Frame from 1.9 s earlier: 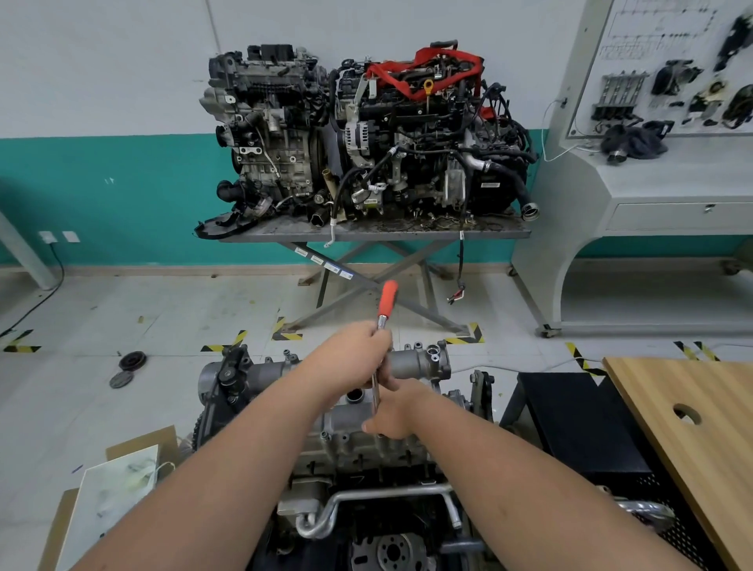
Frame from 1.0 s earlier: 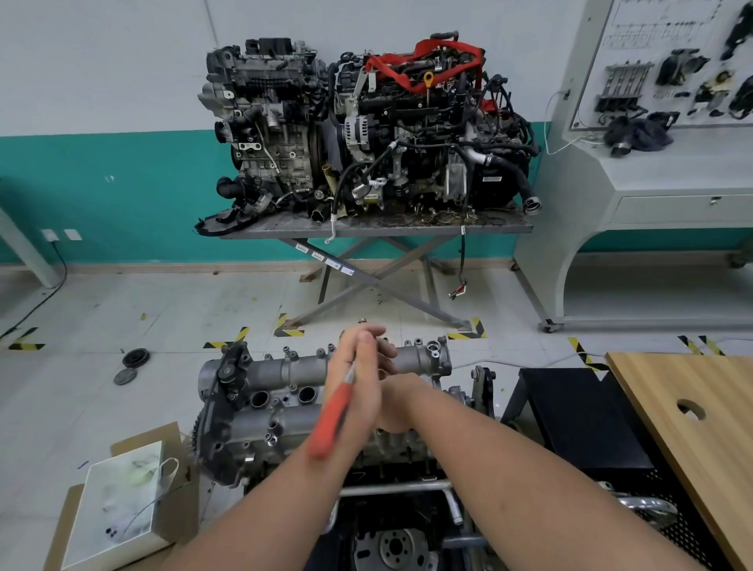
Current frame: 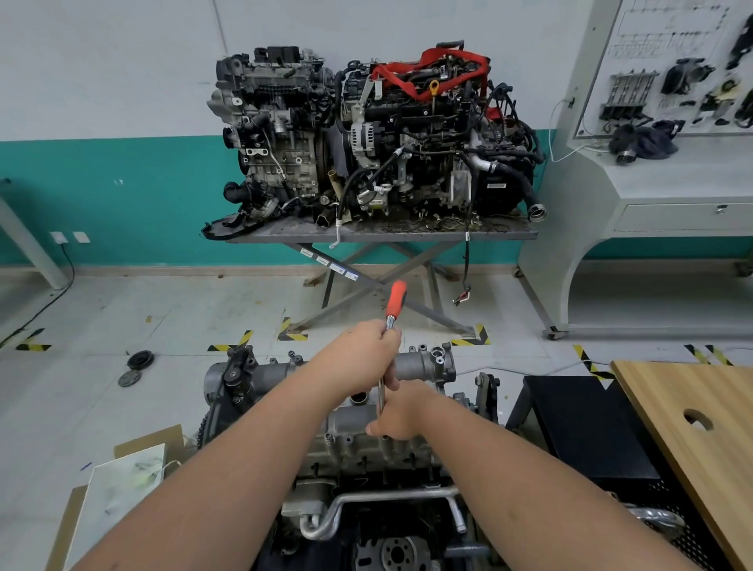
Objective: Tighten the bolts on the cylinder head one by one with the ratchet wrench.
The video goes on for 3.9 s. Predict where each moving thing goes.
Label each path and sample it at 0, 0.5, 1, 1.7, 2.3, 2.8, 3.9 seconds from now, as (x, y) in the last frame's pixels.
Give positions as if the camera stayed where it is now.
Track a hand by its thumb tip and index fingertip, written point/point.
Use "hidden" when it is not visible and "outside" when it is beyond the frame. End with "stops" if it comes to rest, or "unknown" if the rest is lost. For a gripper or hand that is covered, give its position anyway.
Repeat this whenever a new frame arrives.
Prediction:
ratchet wrench with red handle: (389, 323) (392, 323) (366, 396) (363, 328) (406, 377) (338, 334) (385, 394)
left hand: (397, 327)/(396, 351) (385, 333)/(381, 346) (385, 333)/(392, 330) (380, 336)/(387, 341) (412, 360)/(375, 367) (355, 323)/(375, 341) (406, 356)/(403, 348)
right hand: (366, 424)/(381, 415) (366, 425)/(380, 414) (391, 416)/(391, 429) (369, 423)/(386, 424) (375, 408)/(376, 398) (373, 420)/(386, 422) (383, 415)/(383, 398)

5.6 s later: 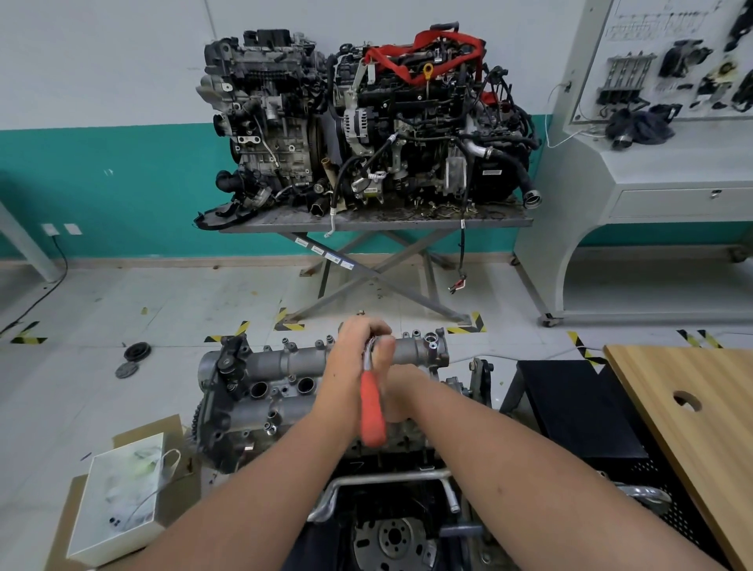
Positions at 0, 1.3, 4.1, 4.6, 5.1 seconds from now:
ratchet wrench with red handle: (368, 377) (411, 328) (424, 343) (324, 361) (364, 312)
left hand: (388, 322)/(396, 330) (392, 331)/(383, 338) (400, 336)/(390, 340) (350, 314)/(382, 322) (365, 312)/(381, 322)
right hand: (372, 396)/(374, 404) (368, 409)/(378, 416) stops

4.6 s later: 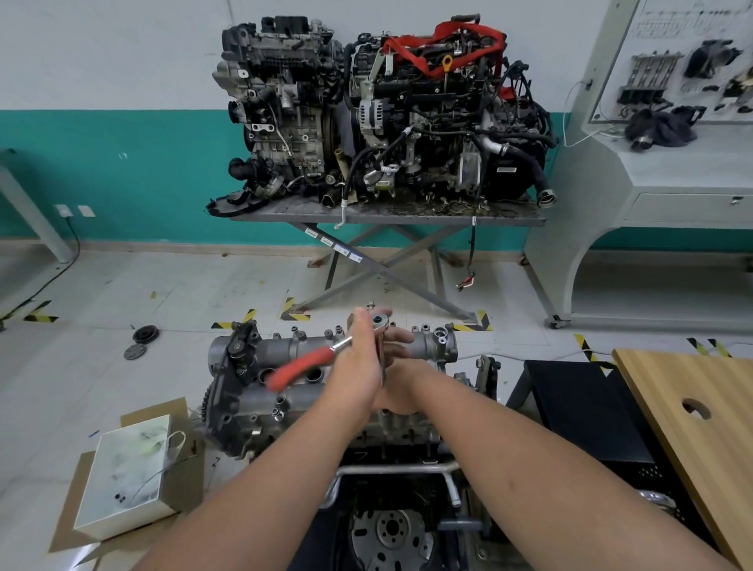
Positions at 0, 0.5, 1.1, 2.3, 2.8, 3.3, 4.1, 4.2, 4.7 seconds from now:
ratchet wrench with red handle: (334, 350) (376, 303) (429, 340) (430, 319) (333, 348) (366, 304) (367, 303) (370, 303) (365, 307)
left hand: (363, 304)/(394, 314) (379, 302)/(394, 313) (429, 341)/(393, 346) (419, 325)/(400, 334) (361, 305)/(398, 322) (375, 294)/(389, 318) (385, 295)/(385, 318) (389, 298)/(387, 318) (384, 298)/(386, 326)
right hand: (372, 403)/(381, 385) (372, 402)/(383, 389) (367, 400)/(379, 401) (372, 400)/(389, 404) (379, 394)/(392, 409) (369, 398)/(387, 398) (375, 399)/(385, 404) (375, 399)/(385, 404) (377, 398)/(389, 409)

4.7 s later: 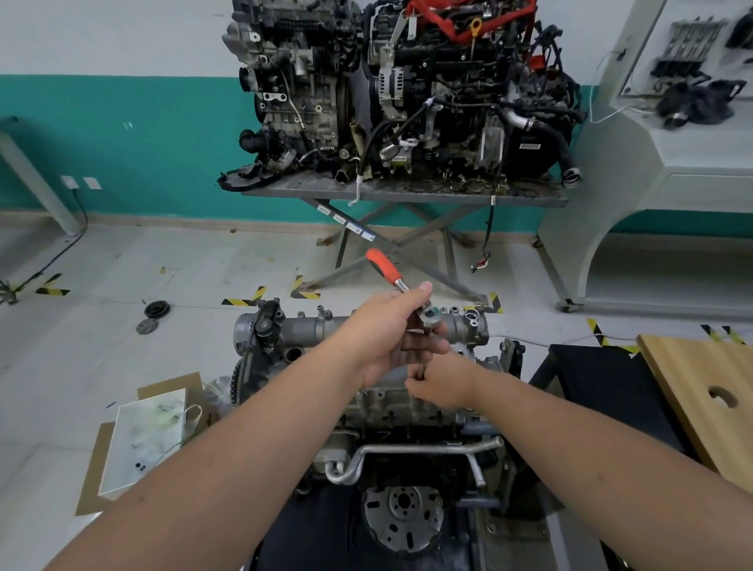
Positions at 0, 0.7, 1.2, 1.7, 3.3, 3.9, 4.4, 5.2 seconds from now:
ratchet wrench with red handle: (404, 287) (360, 265) (324, 284) (327, 281) (334, 320) (378, 290) (388, 332) (391, 296)
left hand: (429, 279)/(431, 308) (391, 276)/(408, 281) (347, 294)/(362, 295) (347, 294)/(361, 296) (348, 273)/(382, 283) (382, 273)/(375, 317) (349, 391)/(355, 387) (365, 388)/(355, 389)
right hand: (411, 381)/(423, 391) (377, 368)/(391, 375) (353, 371)/(372, 385) (352, 372)/(369, 383) (361, 377)/(358, 400) (360, 283)/(341, 296) (349, 302)/(337, 283) (328, 282)/(339, 291)

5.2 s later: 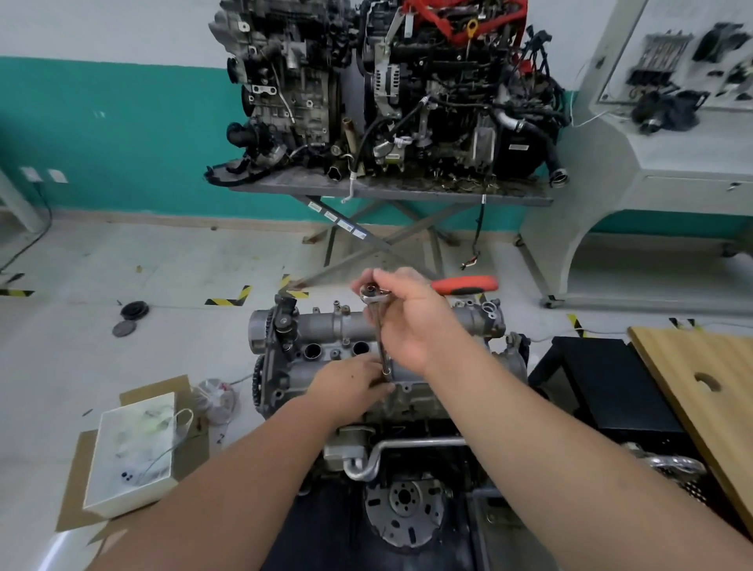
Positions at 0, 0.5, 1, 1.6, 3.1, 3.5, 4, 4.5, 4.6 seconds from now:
ratchet wrench with red handle: (424, 288) (347, 300) (397, 276) (344, 297) (362, 273) (435, 292) (339, 318) (388, 281) (430, 284)
left hand: (392, 382)/(378, 383) (393, 380)/(387, 379) (393, 383)/(382, 384) (386, 383)/(385, 384) (394, 384)/(387, 387) (394, 383)/(390, 383) (391, 379)/(382, 391) (402, 370)/(392, 400) (400, 367)/(393, 396)
right hand: (369, 274)/(386, 282) (360, 297)/(373, 283) (360, 286)/(358, 290) (367, 300)/(374, 285) (366, 291)/(361, 302) (394, 267)/(381, 260) (353, 315)/(363, 292) (369, 293)/(368, 299) (380, 283)/(382, 286)

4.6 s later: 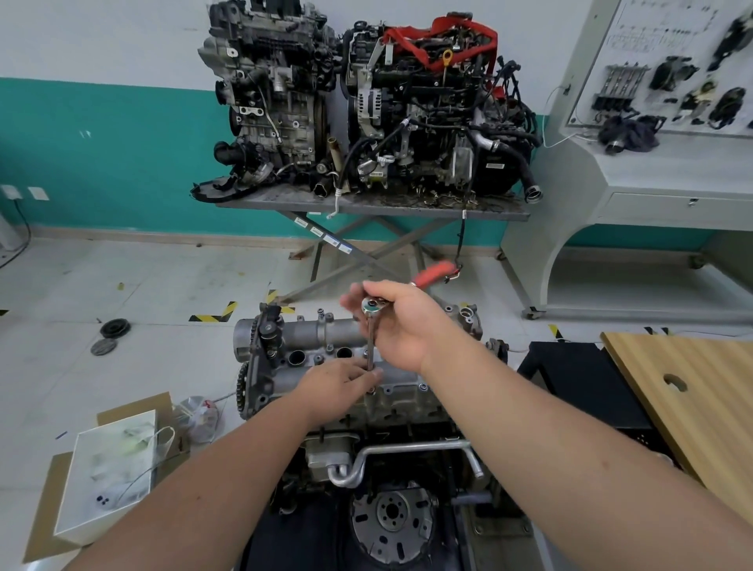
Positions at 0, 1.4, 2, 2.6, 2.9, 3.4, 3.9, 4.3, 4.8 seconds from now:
ratchet wrench with red handle: (407, 287) (410, 300) (340, 337) (369, 290) (413, 319) (350, 339) (348, 294) (406, 332) (349, 332)
left hand: (381, 369)/(375, 397) (370, 388)/(368, 388) (369, 387)/(373, 377) (372, 388)/(368, 390) (371, 386)/(366, 391) (371, 388)/(367, 384) (371, 389)/(373, 386) (371, 388)/(368, 391) (368, 392)/(368, 385)
right hand: (360, 286)/(361, 287) (356, 283)/(371, 288) (350, 324)/(332, 293) (344, 293)/(341, 295) (379, 283)/(366, 264) (357, 319)/(344, 303) (335, 308)/(337, 319) (369, 292)/(355, 275) (358, 324)/(339, 287)

